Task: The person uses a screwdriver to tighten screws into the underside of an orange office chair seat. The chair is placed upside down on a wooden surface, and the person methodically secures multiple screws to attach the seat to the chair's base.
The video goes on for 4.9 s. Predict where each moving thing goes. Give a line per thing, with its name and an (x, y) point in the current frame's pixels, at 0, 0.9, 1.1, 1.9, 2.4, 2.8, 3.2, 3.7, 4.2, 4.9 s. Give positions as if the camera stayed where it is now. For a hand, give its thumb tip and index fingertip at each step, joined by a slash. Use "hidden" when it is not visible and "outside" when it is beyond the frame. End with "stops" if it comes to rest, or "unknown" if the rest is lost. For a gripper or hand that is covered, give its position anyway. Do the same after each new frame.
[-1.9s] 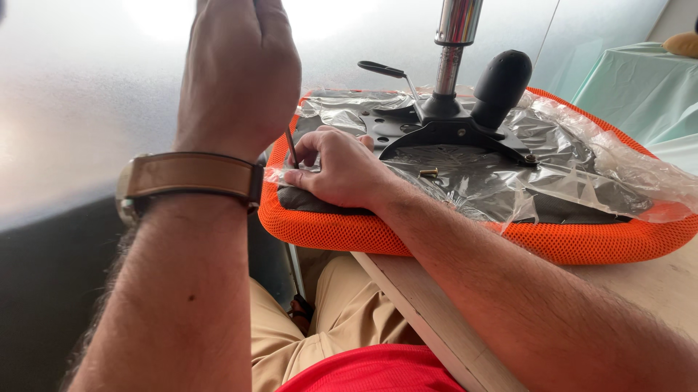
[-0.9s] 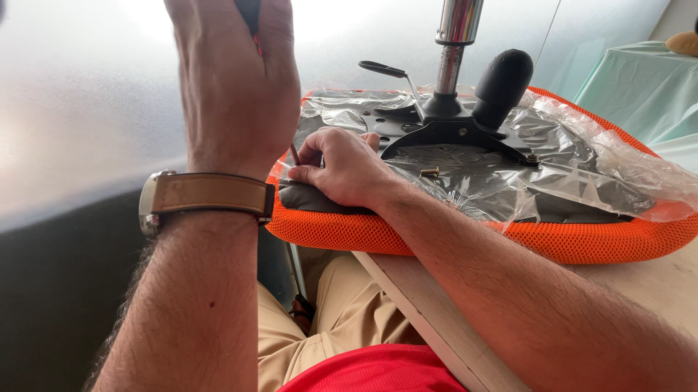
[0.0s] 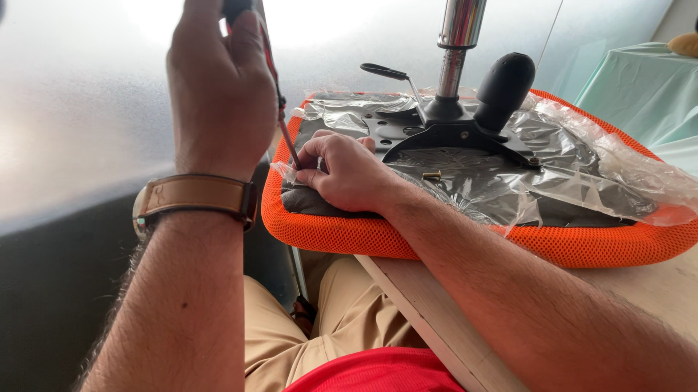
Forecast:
red and black screwdriver: (270, 68) (287, 48) (285, 11) (300, 22) (275, 32) (253, 38) (271, 28) (280, 42) (264, 43) (275, 36)
left hand: (246, 11)/outside (322, 24)/(284, 1) outside (317, 3)/outside outside (292, 4)/(258, 16) outside/(281, 13) (312, 22)/(286, 13) outside/(284, 6) outside/(290, 11)

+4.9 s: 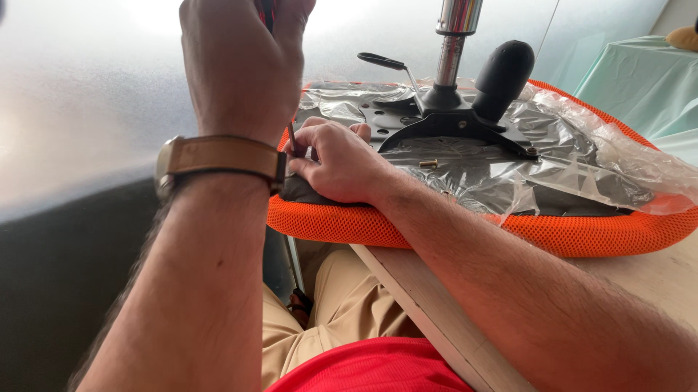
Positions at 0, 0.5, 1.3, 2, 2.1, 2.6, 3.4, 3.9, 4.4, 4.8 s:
red and black screwdriver: (268, 24) (272, 24) (289, 63) (263, 31) (266, 33) (261, 33) (250, 31) (266, 23) (263, 31) (250, 15)
left hand: outside outside outside/(269, 11) outside/(281, 4) outside/(276, 16) outside/(290, 12) outside outside outside/(291, 17) outside

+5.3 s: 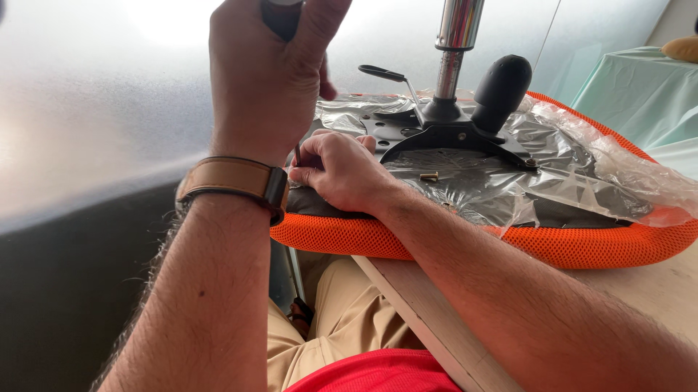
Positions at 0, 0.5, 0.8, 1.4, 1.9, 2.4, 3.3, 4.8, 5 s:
red and black screwdriver: (286, 28) (284, 41) (269, 50) (279, 57) (292, 55) (319, 58) (261, 57) (251, 60) (264, 63)
left hand: (329, 1)/(321, 38) (327, 22)/(273, 6) (323, 17)/(271, 17) (336, 39)/(240, 2) (326, 17)/outside (362, 52)/(307, 6) (295, 33)/(262, 11) (287, 42)/(244, 12) (292, 39)/(255, 14)
right hand: (289, 175)/(293, 172) (287, 174)/(303, 170) (290, 175)/(291, 171) (289, 173)/(292, 167) (297, 171)/(299, 163) (303, 177)/(305, 167) (291, 177)/(296, 174) (282, 179)/(295, 175) (288, 177)/(292, 172)

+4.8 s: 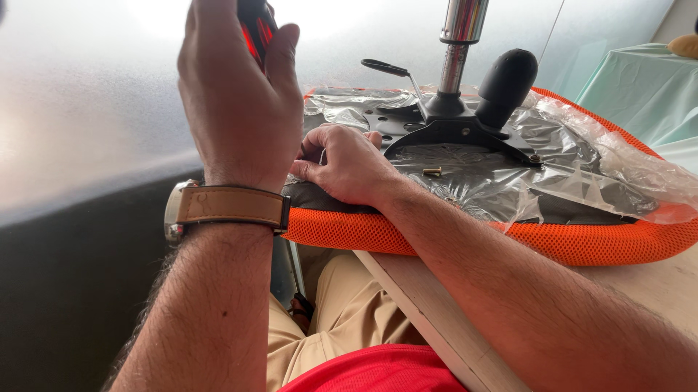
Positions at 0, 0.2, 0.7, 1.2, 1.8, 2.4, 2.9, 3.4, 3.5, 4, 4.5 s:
red and black screwdriver: (260, 46) (273, 48) (263, 39) (261, 33) (287, 52) (283, 30) (283, 24) outside outside (288, 64) (297, 135)
left hand: (296, 28)/outside (301, 24)/outside (298, 21)/outside (297, 18)/(264, 4) (318, 36)/outside (319, 13)/outside outside outside outside outside outside

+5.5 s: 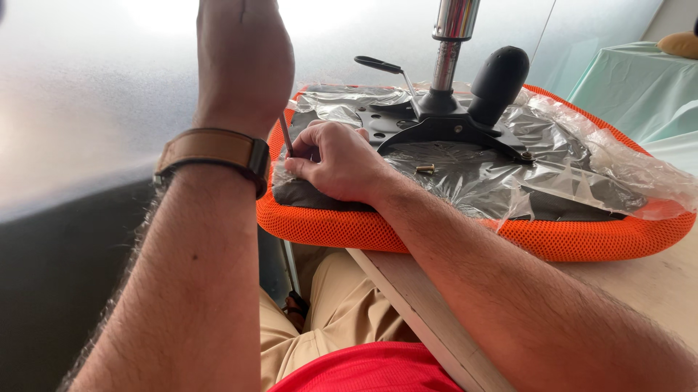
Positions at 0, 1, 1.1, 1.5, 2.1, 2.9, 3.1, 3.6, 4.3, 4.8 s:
red and black screwdriver: (282, 122) (256, 20) (277, 102) (274, 13) (268, 74) (240, 16) (289, 142) (293, 140) (277, 62) (285, 64)
left hand: outside/(266, 12) outside outside/(273, 11) outside/(292, 8) outside/(252, 4) outside outside/(270, 3) outside outside/(267, 2) outside

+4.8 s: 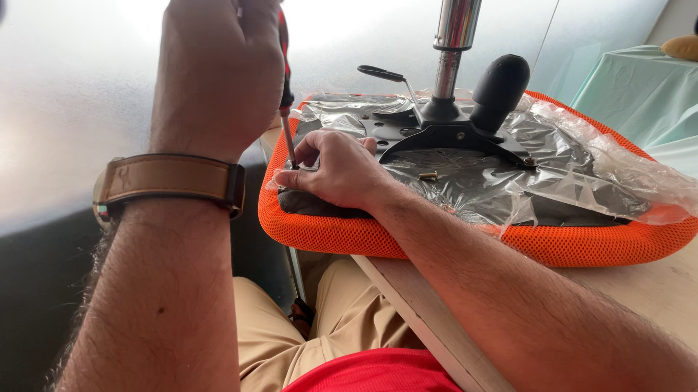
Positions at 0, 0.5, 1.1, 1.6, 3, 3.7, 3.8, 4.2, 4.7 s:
red and black screwdriver: (286, 72) (242, 23) (254, 18) (263, 31) (248, 9) outside (269, 53) (237, 48) (272, 80)
left hand: outside/(262, 6) (266, 5)/outside (280, 17)/outside (299, 20)/outside outside outside outside (280, 7)/outside (256, 29)/(246, 25)
right hand: (279, 182)/(297, 166) (289, 180)/(297, 171) (288, 183)/(302, 177) (291, 175)/(295, 167) (301, 170)/(293, 161) (280, 160)/(285, 159) (282, 158)/(285, 158) (275, 148)/(280, 132) (274, 148)/(276, 134)

